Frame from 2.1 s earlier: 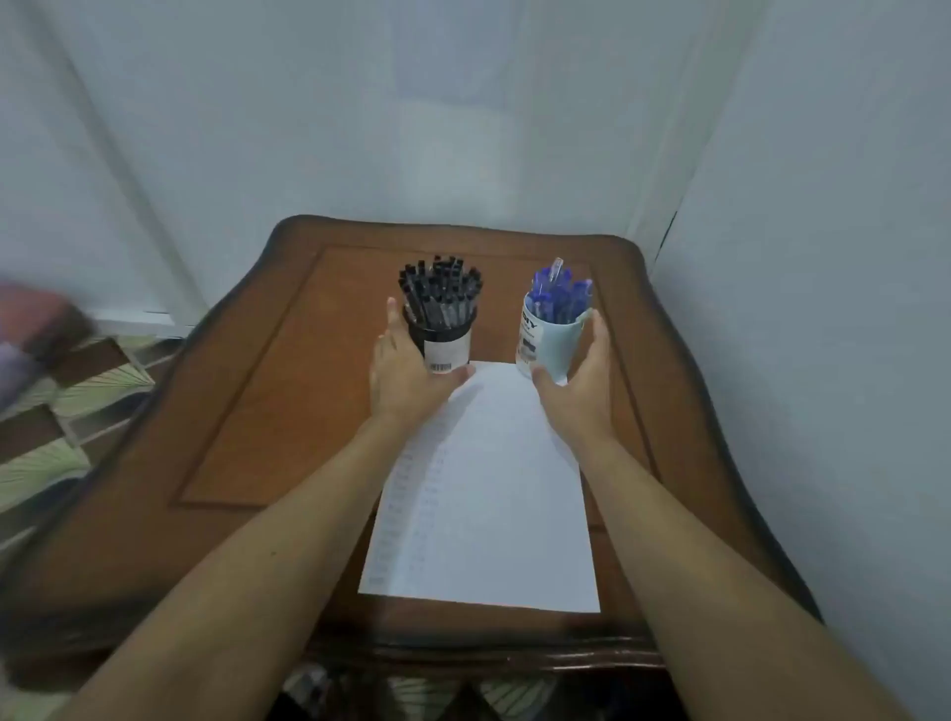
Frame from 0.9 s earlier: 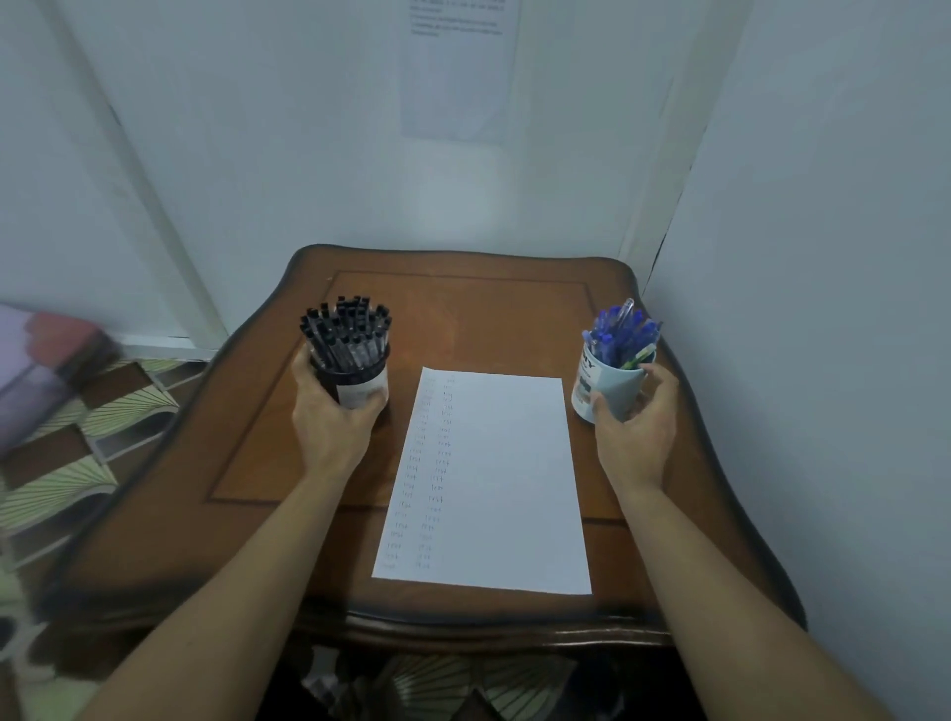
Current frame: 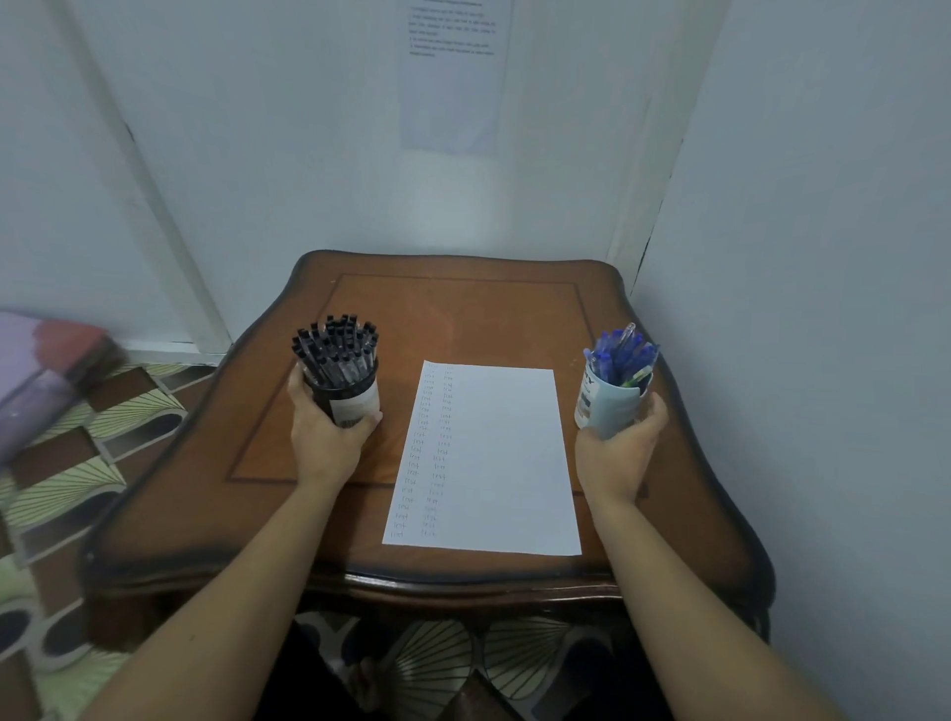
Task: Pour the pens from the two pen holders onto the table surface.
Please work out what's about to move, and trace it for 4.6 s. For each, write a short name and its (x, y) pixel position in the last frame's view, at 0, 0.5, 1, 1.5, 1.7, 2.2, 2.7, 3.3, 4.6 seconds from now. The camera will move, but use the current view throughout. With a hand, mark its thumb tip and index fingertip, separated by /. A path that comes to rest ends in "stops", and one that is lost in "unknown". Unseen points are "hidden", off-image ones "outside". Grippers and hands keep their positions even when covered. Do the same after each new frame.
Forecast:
black mesh pen holder: (349, 397) (350, 391) (349, 386) (307, 386) (290, 389) (239, 409) (186, 412) (323, 357) (444, 316)
white sheet of paper: (486, 453) (484, 451) (504, 446) stops
bunch of black pens: (337, 351) (337, 350) (365, 345) (357, 394) (356, 401) (347, 416) stops
left hand: (381, 414)/(305, 360) (389, 409)/(304, 360) (370, 409)/(329, 345) (329, 418)/(348, 360) (311, 424)/(325, 360) (258, 434)/(289, 369) (219, 445)/(227, 375) (341, 392)/(287, 323) (456, 346)/(400, 298)
right hand: (577, 416)/(643, 386) (462, 453)/(460, 427) (461, 459)/(473, 423) (459, 460)/(473, 424) (460, 461)/(474, 425) (460, 461)/(474, 426) (460, 461)/(474, 426) (466, 454)/(472, 428) (492, 423)/(501, 391)

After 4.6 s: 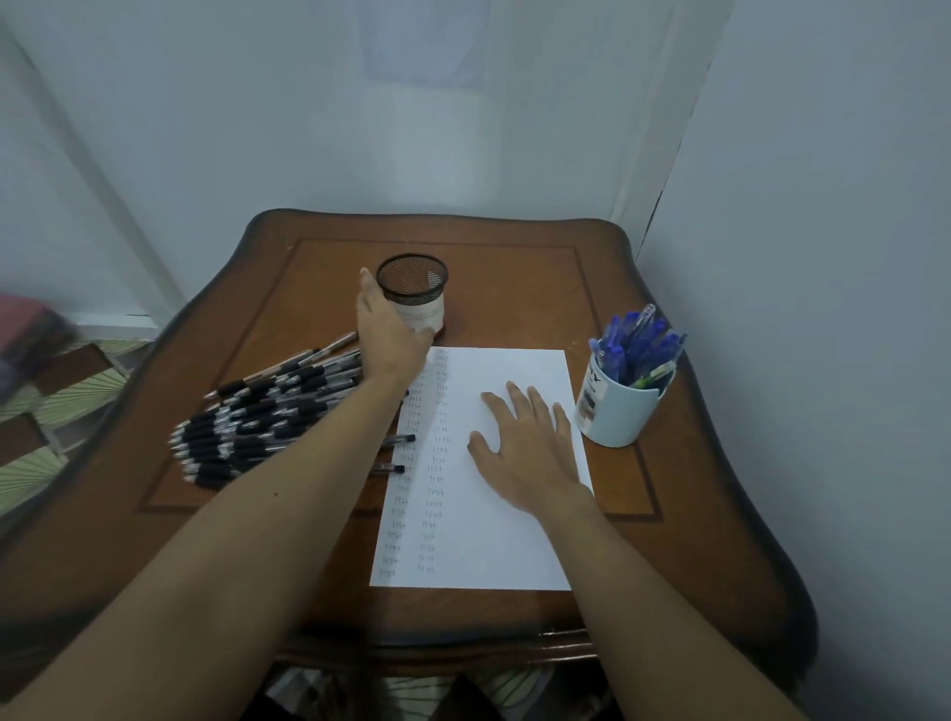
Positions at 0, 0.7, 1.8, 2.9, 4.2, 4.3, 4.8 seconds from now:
light blue pen holder: (618, 406) (618, 406) (669, 408) (690, 433) (667, 420) (649, 402) (570, 320)
bunch of blue pens: (637, 346) (637, 346) (637, 373) (596, 435) (605, 446) stops
black pen: hidden hidden hidden hidden hidden (456, 387) outside
left hand: (430, 330)/(360, 272) (507, 424)/(489, 390) (504, 428)/(488, 395) (502, 435)/(485, 398) (503, 434)/(486, 402) (495, 429)/(486, 404) (475, 379)/(455, 348)
right hand: (474, 427)/(486, 385) (616, 441)/(642, 413) (661, 453)/(674, 393) (662, 519)/(660, 448) (657, 466)/(689, 413) (631, 444)/(665, 391) (549, 352)/(593, 313)

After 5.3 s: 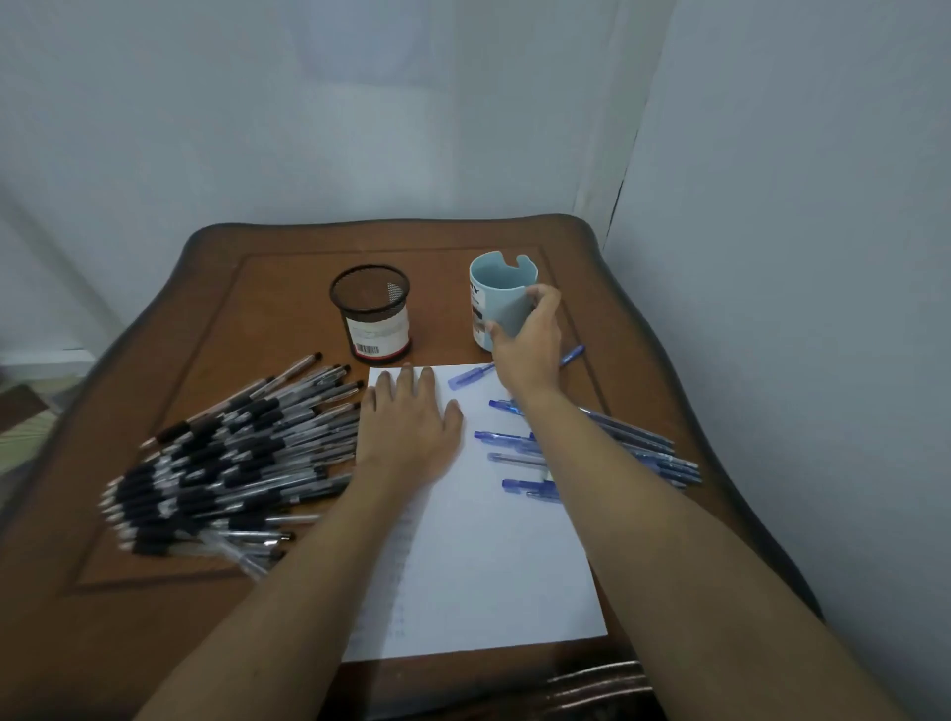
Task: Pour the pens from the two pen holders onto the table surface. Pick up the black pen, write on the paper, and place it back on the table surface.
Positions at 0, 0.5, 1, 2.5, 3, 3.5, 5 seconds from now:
light blue pen holder: (501, 299) (523, 308) stops
bunch of black pens: (238, 467) (238, 467) (238, 467) (231, 467) (214, 468) (195, 476) (182, 490)
bunch of blue pens: (591, 449) (591, 449) (617, 452) (652, 458) (656, 453) (633, 458) (633, 458)
left hand: (450, 401)/(423, 372) (451, 400)/(424, 369) (437, 398)/(423, 368) (429, 429)/(397, 385) (355, 434)/(357, 401) (319, 431)/(329, 405) (323, 426)/(306, 405)
right hand: (489, 326)/(528, 290) (513, 341)/(558, 305) (481, 493)/(493, 386) (496, 481)/(527, 404) (531, 440)/(531, 396) (451, 513)/(442, 464) (424, 516)/(422, 459)

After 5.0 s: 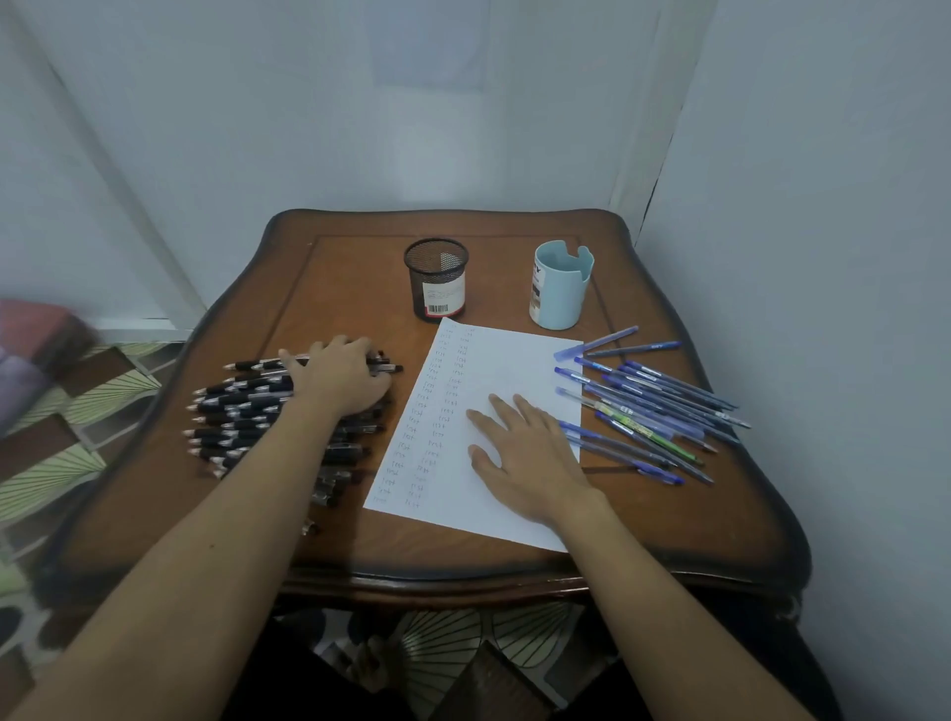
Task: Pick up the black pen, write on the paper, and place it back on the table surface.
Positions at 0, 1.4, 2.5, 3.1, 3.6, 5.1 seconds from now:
white sheet of paper: (490, 433) (475, 448) (468, 455) (479, 452) stops
black pen: (354, 367) (381, 373) (394, 349) (449, 331) (435, 337) (444, 317)
left hand: (388, 373)/(373, 356) (398, 381)/(397, 374) (422, 348)/(433, 329) (430, 292)/(468, 320) (456, 338)/(456, 340) (459, 337)/(452, 336)
right hand: (472, 442)/(470, 401) (477, 464)/(480, 419) (480, 456)/(477, 422) (494, 394)/(494, 367) (510, 384)/(521, 350) (493, 403)/(510, 362)

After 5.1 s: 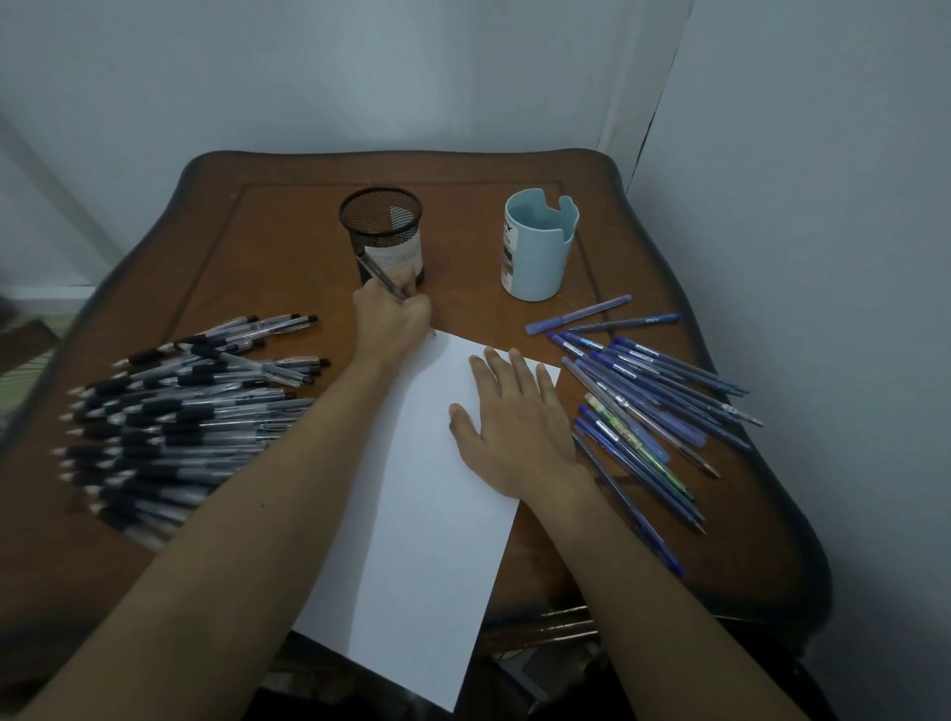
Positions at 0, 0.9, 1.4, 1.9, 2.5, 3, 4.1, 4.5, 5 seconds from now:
black pen: (392, 290) (398, 287) (403, 290) (327, 294) (329, 256) hidden (348, 296) stops
black pen: hidden hidden hidden hidden hidden hidden (272, 313) (333, 288) (397, 275)
left hand: (412, 314)/(402, 313) (420, 312)/(410, 316) (422, 313)/(416, 316) (341, 267)/(337, 268) (326, 249)/(346, 272) (361, 295)/(350, 288) (284, 317)/(298, 309) (369, 268)/(361, 278) (407, 276)/(411, 279)
right hand: (454, 400)/(475, 346) (453, 405)/(481, 348) (455, 403)/(479, 349) (451, 401)/(478, 350) (450, 402)/(477, 350) (449, 401)/(477, 350) (461, 411)/(474, 362) (460, 413)/(473, 367) (458, 407)/(473, 353)

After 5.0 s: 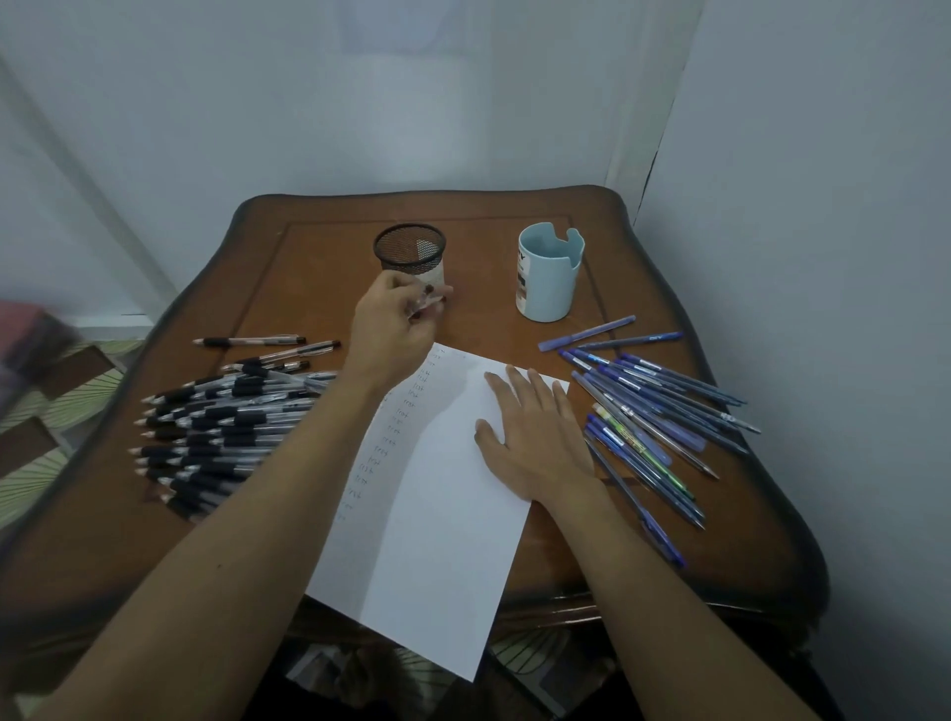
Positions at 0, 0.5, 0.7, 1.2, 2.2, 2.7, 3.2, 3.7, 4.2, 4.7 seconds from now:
black pen: (423, 299) (420, 313) (428, 321) (421, 309) (427, 309) (430, 312) (371, 303) (358, 281) (371, 294) (377, 302)
left hand: (433, 300)/(436, 302) (462, 298)/(464, 319) (460, 325)/(466, 325) (438, 334)/(435, 333) (442, 336)/(437, 335) (449, 338)/(442, 337) (399, 311)/(396, 298) (367, 279)/(355, 268) (369, 299)/(368, 301) (377, 317)/(378, 322)

